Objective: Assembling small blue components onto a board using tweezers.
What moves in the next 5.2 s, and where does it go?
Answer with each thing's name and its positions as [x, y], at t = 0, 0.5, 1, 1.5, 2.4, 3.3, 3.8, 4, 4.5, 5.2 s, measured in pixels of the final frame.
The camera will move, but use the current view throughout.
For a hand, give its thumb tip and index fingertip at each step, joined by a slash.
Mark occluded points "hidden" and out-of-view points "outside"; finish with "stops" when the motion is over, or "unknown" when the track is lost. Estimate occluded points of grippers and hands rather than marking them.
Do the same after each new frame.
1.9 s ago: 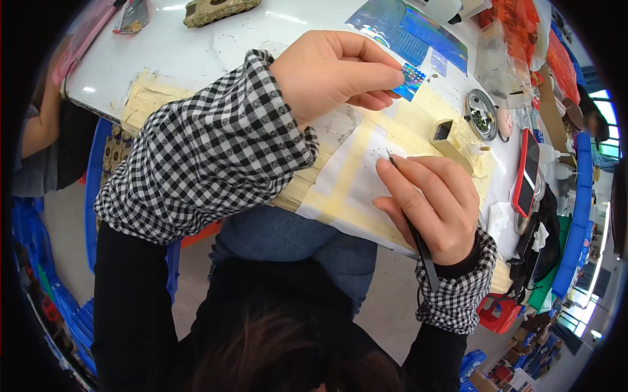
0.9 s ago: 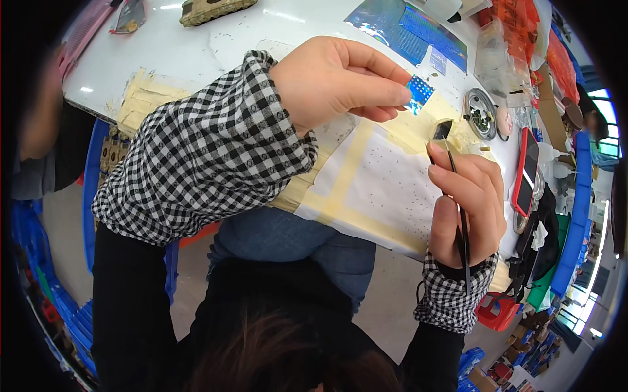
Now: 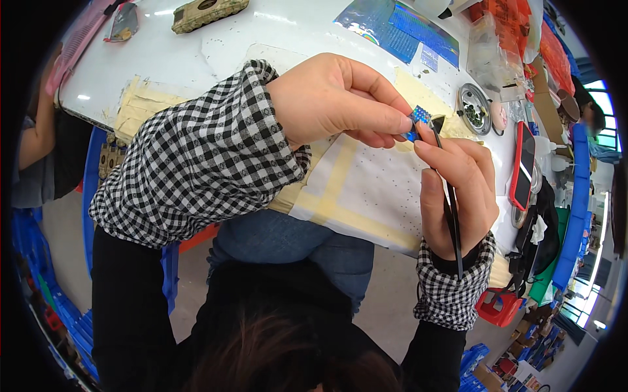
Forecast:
small blue holographic sticker sheet: [418, 122] [416, 121] [424, 116] [426, 123] [424, 123] [425, 123] [425, 124] [422, 121] [408, 87] [410, 86]
black tweezers: [449, 201] [447, 202] [426, 207] [426, 206] hidden [428, 207] [430, 208] [430, 209] [403, 231] [456, 224]
left hand: [408, 124]/[405, 119] [408, 128]/[405, 122] [409, 113]/[411, 118] [411, 116]/[413, 120] [413, 117]/[411, 117] [412, 119]/[410, 119] [412, 120]/[408, 120] [410, 115]/[406, 115] [399, 85]/[394, 88] [399, 86]/[397, 84]
right hand: [423, 168]/[425, 143] [424, 165]/[422, 141] [397, 174]/[422, 130] [393, 176]/[412, 142] unknown

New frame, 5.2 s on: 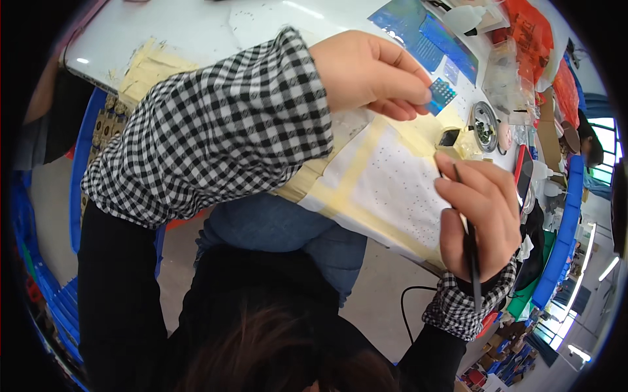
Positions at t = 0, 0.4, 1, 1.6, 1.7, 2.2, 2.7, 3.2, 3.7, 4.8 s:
small blue holographic sticker sheet: [440, 96] [440, 109] [439, 106] [442, 107] [445, 108] [437, 130] [437, 118] stops
black tweezers: [469, 233] [479, 188] [466, 188] [455, 193] [457, 195] [480, 192] [474, 189] [471, 189] stops
left hand: [432, 94]/[426, 91] [433, 113]/[427, 111] [429, 106]/[430, 112] [433, 108]/[435, 114] [433, 107]/[435, 113] [432, 122]/[429, 121] [431, 113]/[429, 112] stops
right hand: [443, 203]/[445, 180] [452, 158]/[463, 125] [442, 155]/[456, 126] [438, 155]/[451, 128] [439, 156]/[452, 129] [450, 158]/[466, 128] [444, 152]/[458, 124] [445, 152]/[458, 123] [445, 151]/[456, 125] [442, 151]/[450, 127]

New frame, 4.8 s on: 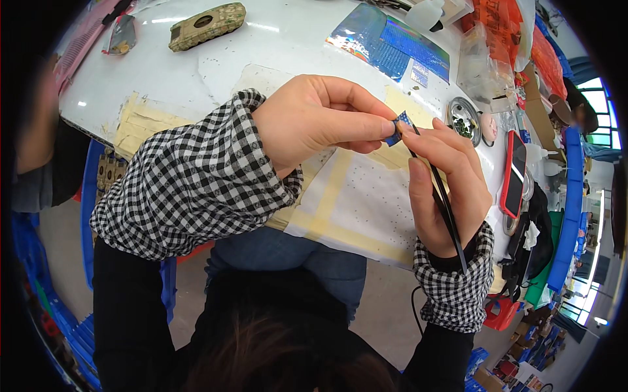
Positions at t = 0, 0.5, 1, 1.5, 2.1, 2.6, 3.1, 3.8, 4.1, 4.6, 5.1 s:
black tweezers: [442, 196] [440, 200] [440, 205] [427, 200] [448, 201] [434, 196] [433, 198] [433, 197] [429, 199] [414, 207] [415, 209]
right hand: [411, 160]/[411, 136] [410, 165]/[416, 138] [405, 171]/[416, 143] [398, 169]/[404, 144] [409, 171]/[427, 138] [398, 171]/[408, 138] [397, 170]/[406, 140] [399, 167]/[407, 140] [396, 168]/[406, 138] [386, 171]/[391, 139] [382, 173]/[389, 142]

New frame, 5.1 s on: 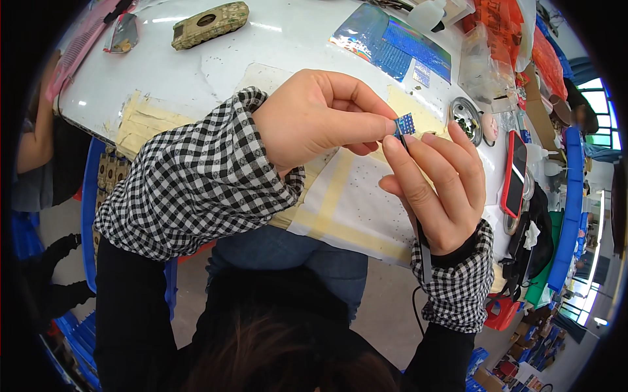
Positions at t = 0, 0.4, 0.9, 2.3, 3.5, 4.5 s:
black tweezers: [418, 207] [419, 207] [418, 206] [458, 211] [424, 197] [430, 201]
right hand: [385, 172]/[392, 140] [387, 174]/[394, 143] [387, 172]/[397, 141] [407, 194]/[434, 142] [391, 174]/[400, 154] [395, 174]/[404, 160]

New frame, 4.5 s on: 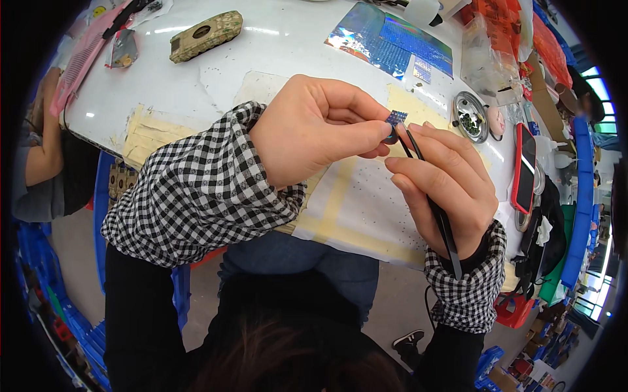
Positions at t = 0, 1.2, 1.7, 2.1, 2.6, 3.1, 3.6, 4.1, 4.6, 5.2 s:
small blue holographic sticker sheet: [394, 124] [397, 118] [400, 119] [401, 119] [400, 119] [394, 108] [389, 98] [389, 98] [386, 96] [399, 133]
black tweezers: [435, 200] [445, 204] [432, 209] [433, 209] [433, 209] [438, 209] [424, 227] [411, 235] [411, 239] [452, 210]
right hand: [398, 174]/[405, 159] [401, 180]/[420, 137] [400, 177]/[405, 141] [400, 177]/[406, 144] [400, 178]/[405, 143] [402, 178]/[408, 145] [388, 209]/[383, 185] [385, 213]/[378, 194] [393, 226]/[385, 202] [421, 192]/[430, 156]

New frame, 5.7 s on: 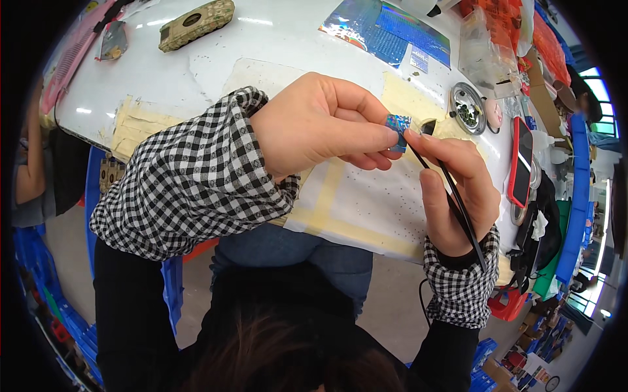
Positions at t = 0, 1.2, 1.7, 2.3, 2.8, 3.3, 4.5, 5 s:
small blue holographic sticker sheet: [397, 131] [401, 129] [402, 129] [402, 132] [379, 93] [380, 91] [395, 126] [396, 128]
black tweezers: [454, 198] [424, 215] [420, 217] [431, 223] [400, 234] [396, 229] [453, 197] [453, 198]
left hand: [396, 136]/[396, 138] [396, 133]/[397, 139] [398, 134]/[396, 141] [397, 133]/[394, 138] [377, 93]/[378, 100] [380, 92]/[379, 101] [399, 127]/[393, 134] [397, 130]/[395, 133]
right hand: [416, 171]/[425, 138] [395, 184]/[413, 146] [389, 186]/[404, 155] [396, 192]/[408, 159] [377, 200]/[380, 178] [387, 201]/[377, 176] [420, 168]/[423, 141] [421, 166]/[422, 142]

